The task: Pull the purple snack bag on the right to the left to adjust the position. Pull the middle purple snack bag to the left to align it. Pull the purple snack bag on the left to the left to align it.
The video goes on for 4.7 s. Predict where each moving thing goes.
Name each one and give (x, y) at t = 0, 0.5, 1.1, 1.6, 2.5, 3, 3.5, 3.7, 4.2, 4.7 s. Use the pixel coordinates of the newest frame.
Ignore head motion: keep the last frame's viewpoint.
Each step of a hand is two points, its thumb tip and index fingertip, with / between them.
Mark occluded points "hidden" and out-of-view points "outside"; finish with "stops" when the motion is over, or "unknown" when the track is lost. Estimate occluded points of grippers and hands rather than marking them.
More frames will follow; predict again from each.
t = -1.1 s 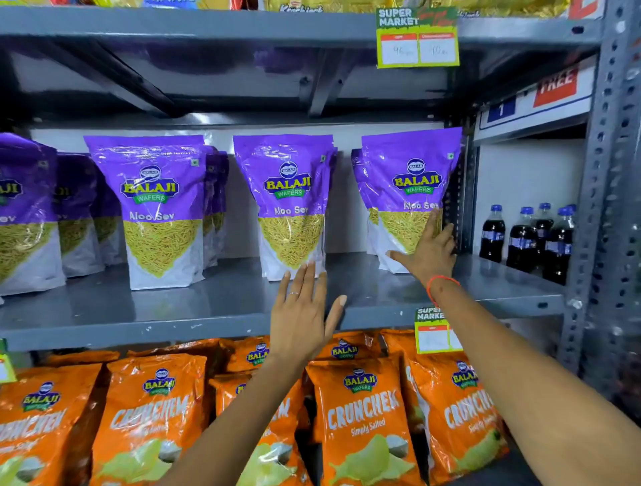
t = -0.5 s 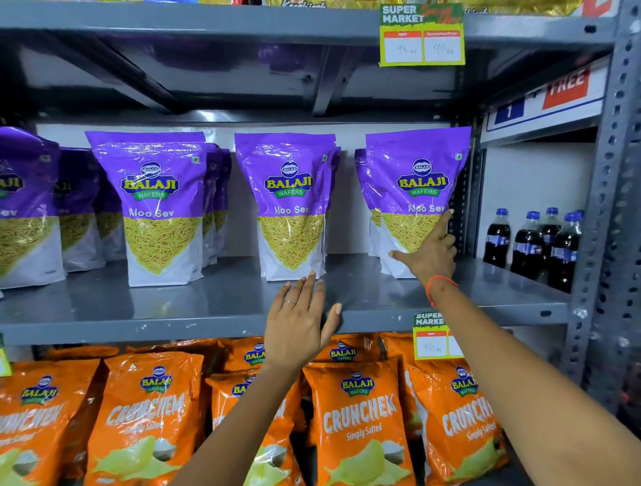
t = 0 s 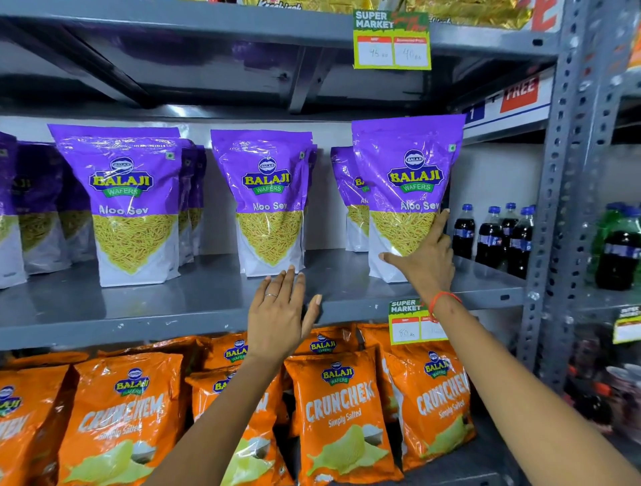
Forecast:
purple Balaji Aloo Sev bag: (407, 196) (420, 197) (430, 200) stops
purple Balaji Aloo Sev bag: (265, 201) (265, 201) (265, 201) (250, 202) (253, 202) (254, 203) (254, 203) (256, 203) (229, 205) (229, 205)
left hand: (315, 293)/(294, 279) (315, 294)/(293, 281) (290, 288)/(270, 283) (170, 295)/(151, 290) (158, 302)/(150, 287) (158, 302)/(148, 294) (160, 305)/(148, 295) (164, 300)/(154, 294) (79, 306)/(69, 294) (9, 311)/(7, 300)
right hand: (379, 254)/(448, 210) (391, 259)/(466, 213) (333, 268)/(381, 223) (228, 251)/(290, 214) (233, 253)/(300, 216) (228, 261)/(308, 220) (229, 264)/(309, 223) (229, 263)/(310, 224) (108, 272)/(160, 234) (75, 259)/(160, 217)

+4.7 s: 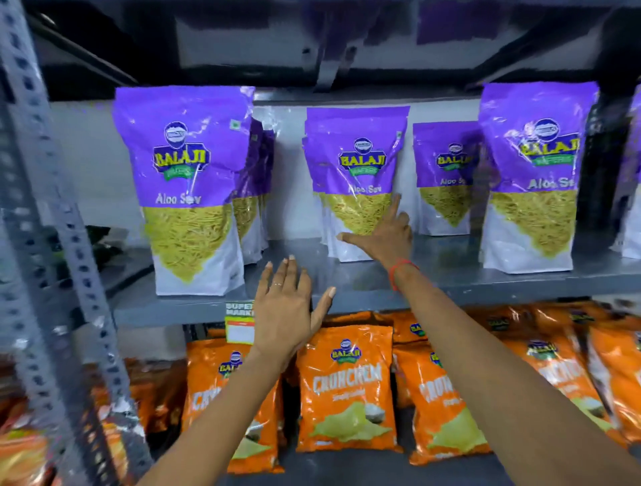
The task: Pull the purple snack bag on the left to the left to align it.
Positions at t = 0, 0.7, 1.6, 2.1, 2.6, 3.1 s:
purple Balaji Aloo Sev bag: (358, 184) (363, 184) (381, 184) stops
right hand: (335, 235)/(400, 195) (335, 238)/(399, 195) (347, 253)/(435, 196) (346, 254)/(437, 202) (353, 258)/(422, 217) (351, 255)/(417, 215)

